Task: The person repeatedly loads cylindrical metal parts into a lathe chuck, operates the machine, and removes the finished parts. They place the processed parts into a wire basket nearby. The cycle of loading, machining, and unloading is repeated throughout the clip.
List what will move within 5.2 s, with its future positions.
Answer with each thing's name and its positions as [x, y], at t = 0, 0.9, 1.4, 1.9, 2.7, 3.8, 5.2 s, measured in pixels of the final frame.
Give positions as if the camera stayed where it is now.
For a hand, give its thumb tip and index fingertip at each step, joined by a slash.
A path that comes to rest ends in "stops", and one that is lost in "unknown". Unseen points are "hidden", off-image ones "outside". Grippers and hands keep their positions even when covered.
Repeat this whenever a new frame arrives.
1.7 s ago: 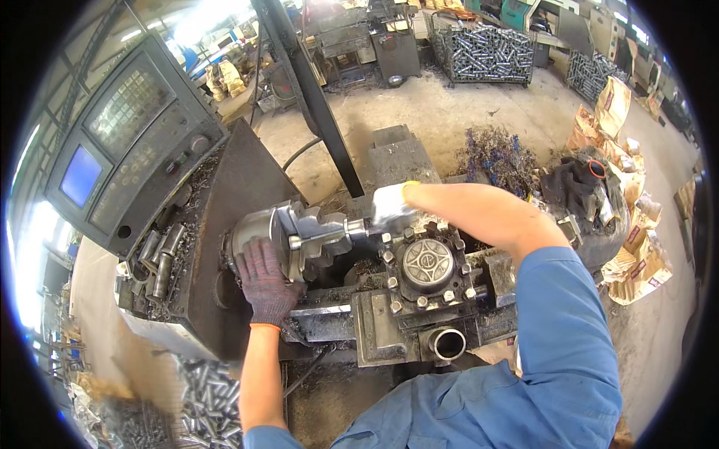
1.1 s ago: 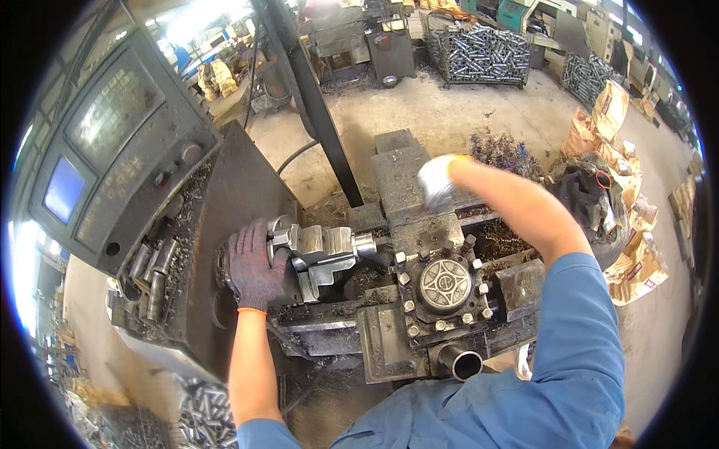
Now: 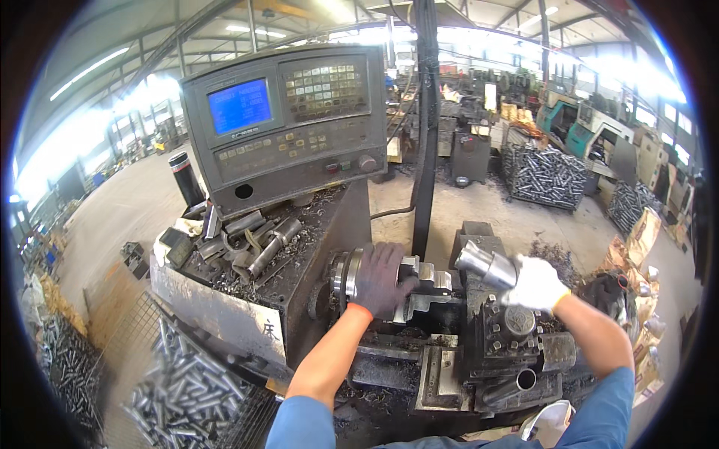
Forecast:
flared steel tube: [486, 265] outside hidden hidden hidden hidden hidden
flared steel tube: [509, 387] [509, 387] [508, 386] [405, 395] [472, 279] [448, 290] hidden
steel half sleeve: hidden [394, 401] [420, 408] [391, 399] hidden hidden hidden
steel half sleeve: [502, 272] [454, 387] [454, 387] [443, 382] [473, 280] hidden hidden
left hand: [417, 284]/[406, 253] [385, 373]/[410, 377] [414, 380]/[434, 384] [403, 373]/[411, 378] [352, 377]/[358, 371] [265, 398]/[253, 397] unknown
right hand: [504, 297]/[516, 267] outside [514, 401]/[521, 377] [435, 398]/[450, 381] [487, 281]/[484, 267] [488, 322]/[488, 298] outside

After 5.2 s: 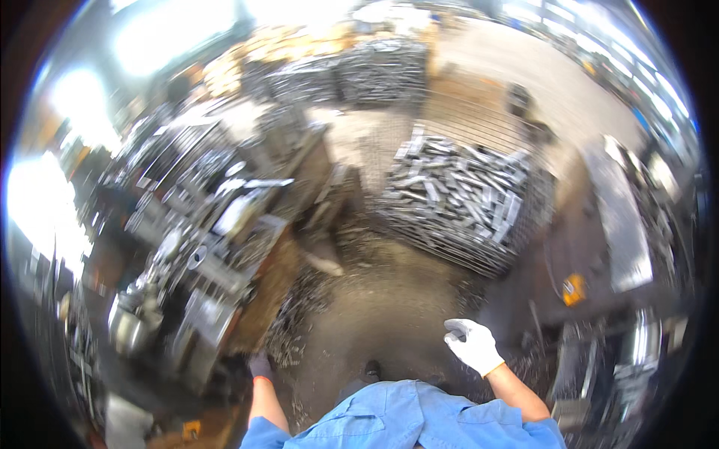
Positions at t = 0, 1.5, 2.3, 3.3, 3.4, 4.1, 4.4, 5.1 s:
left hand: [268, 348]/[267, 349] [196, 322]/[190, 325] [178, 275]/[178, 280] [147, 324]/[119, 314] [144, 321]/[117, 309] [137, 311]/[120, 301] [138, 319]/[114, 311] [225, 283]/[208, 269]
right hand: [447, 337]/[446, 326] [174, 285]/[177, 279] [175, 280]/[171, 288] [95, 221]/[94, 205] [79, 227]/[77, 210] [167, 279]/[170, 276] [174, 287]/[174, 282] [172, 286]/[170, 283]

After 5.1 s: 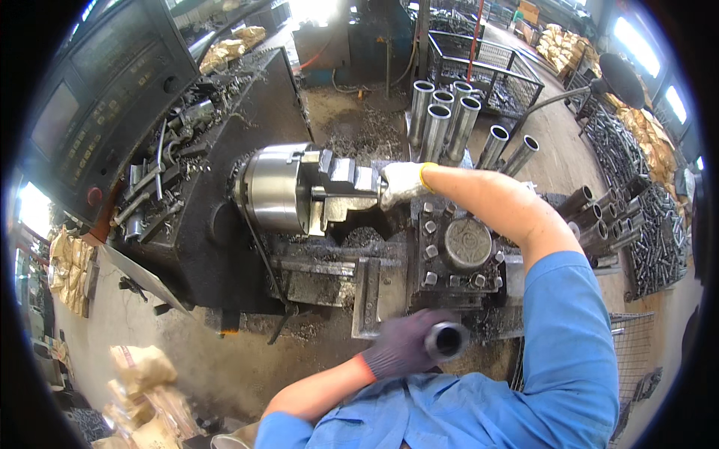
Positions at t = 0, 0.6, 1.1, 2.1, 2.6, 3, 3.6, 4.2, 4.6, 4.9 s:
flared steel tube: [375, 187] [382, 189] [435, 155] [435, 336] [453, 328] stops
flared steel tube: [444, 341] [337, 248] [395, 282] [397, 279] [349, 280] [324, 311] [338, 258] [391, 195] [390, 193] [370, 184]
steel half sleeve: hidden hidden hidden [343, 335] [328, 294] [311, 316] hidden hidden hidden hidden
steel half sleeve: hidden hidden [445, 156] [375, 314] [375, 314] [369, 301] [377, 268] [396, 194] [393, 192] hidden
left hand: [449, 351]/[456, 314] [365, 259]/[348, 241] [403, 304]/[384, 266] [344, 310]/[342, 293] [331, 272]/[325, 247] [286, 273]/[327, 281] [375, 247]/[383, 240] [262, 335]/[267, 330] [210, 338]/[227, 340] [216, 333]/[229, 341]
right hand: [385, 209]/[384, 196] [394, 212]/[394, 207] [466, 186]/[467, 145] [415, 351]/[422, 321] [389, 357]/[397, 336] [372, 320]/[384, 305] [378, 313]/[372, 222] [414, 217]/[405, 187] [416, 214]/[417, 197] [392, 199]/[384, 162]

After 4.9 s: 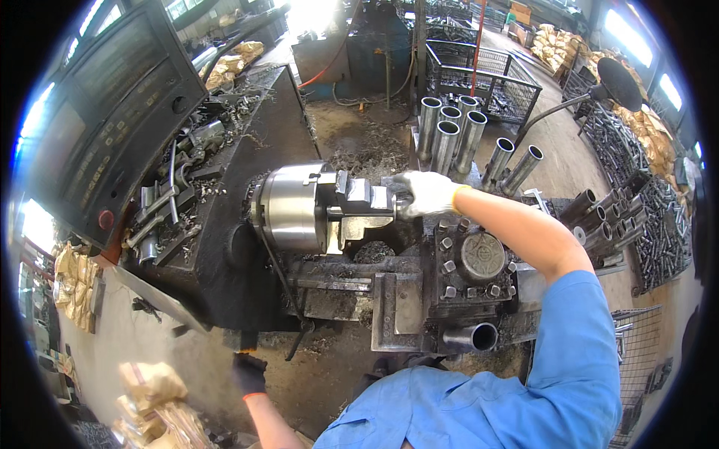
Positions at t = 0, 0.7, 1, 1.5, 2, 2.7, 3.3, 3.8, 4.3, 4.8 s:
flared steel tube: [470, 337] [470, 337] [470, 337] [442, 349] outside hidden hidden hidden hidden hidden
left hand: [232, 351]/[245, 358] [153, 183]/[127, 171] [282, 319]/[268, 297] [365, 438]/[357, 427] outside outside unknown
right hand: [405, 215]/[395, 178] [533, 328]/[534, 314] [512, 346]/[513, 331] [427, 349]/[433, 328] outside outside unknown

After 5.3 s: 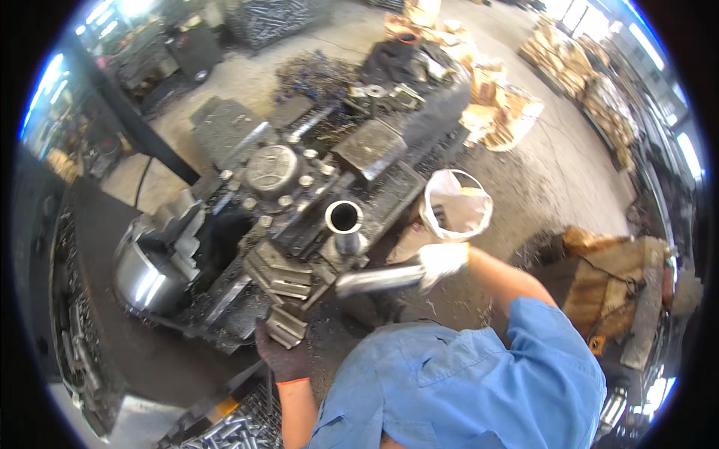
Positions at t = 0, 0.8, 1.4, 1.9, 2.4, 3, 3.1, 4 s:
flared steel tube: [346, 227] [291, 332] [227, 275] [214, 183] [213, 195] [198, 206] stops
steel half sleeve: [285, 328] [294, 347] hidden hidden hidden hidden hidden hidden
steel half sleeve: [291, 283] [291, 281] [255, 273] [226, 175] hidden hidden hidden hidden
left hand: [256, 320]/[274, 304] [261, 321]/[283, 310] [204, 309]/[219, 269] [233, 328]/[227, 321] [243, 424]/[251, 418] [242, 413]/[246, 409] [242, 413]/[245, 409] [199, 334]/[175, 332]
right hand: [419, 292]/[408, 276] [316, 303]/[293, 282] [249, 314]/[251, 273] [235, 163]/[220, 159] [240, 193]/[237, 180] [239, 170]/[213, 142] [256, 173]/[234, 139] [323, 328]/[294, 319]

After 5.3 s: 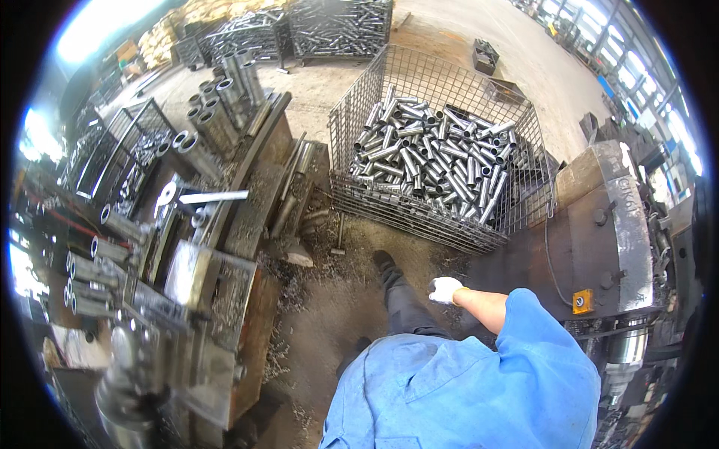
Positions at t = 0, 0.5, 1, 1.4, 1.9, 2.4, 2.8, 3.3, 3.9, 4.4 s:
flared steel tube: hidden hidden hidden hidden hidden [120, 368] [120, 368] [120, 368] [120, 368] [133, 355]
flared steel tube: hidden hidden [429, 123] [428, 118] [369, 165] [255, 367] [174, 411] [173, 404] stops
flared steel tube: hidden hidden [441, 123] [438, 115] [371, 124] [244, 291] [90, 255] [106, 259] [99, 265] [99, 265]
left hand: [265, 386]/[264, 385] [348, 134]/[340, 110] [340, 105]/[334, 95] [341, 106]/[335, 94] [348, 157]/[362, 162] [274, 345]/[253, 352] [185, 396]/[171, 397] [173, 425]/[147, 423] [125, 409]/[108, 412] [127, 409]/[109, 413]
right hand: [430, 298]/[433, 291] [431, 181]/[441, 171] [435, 133]/[437, 124] [434, 123]/[436, 124] [404, 171]/[391, 155] [296, 306]/[275, 287] [112, 267]/[104, 252] [121, 285]/[125, 263] [93, 355]/[79, 343] [141, 348]/[145, 343]

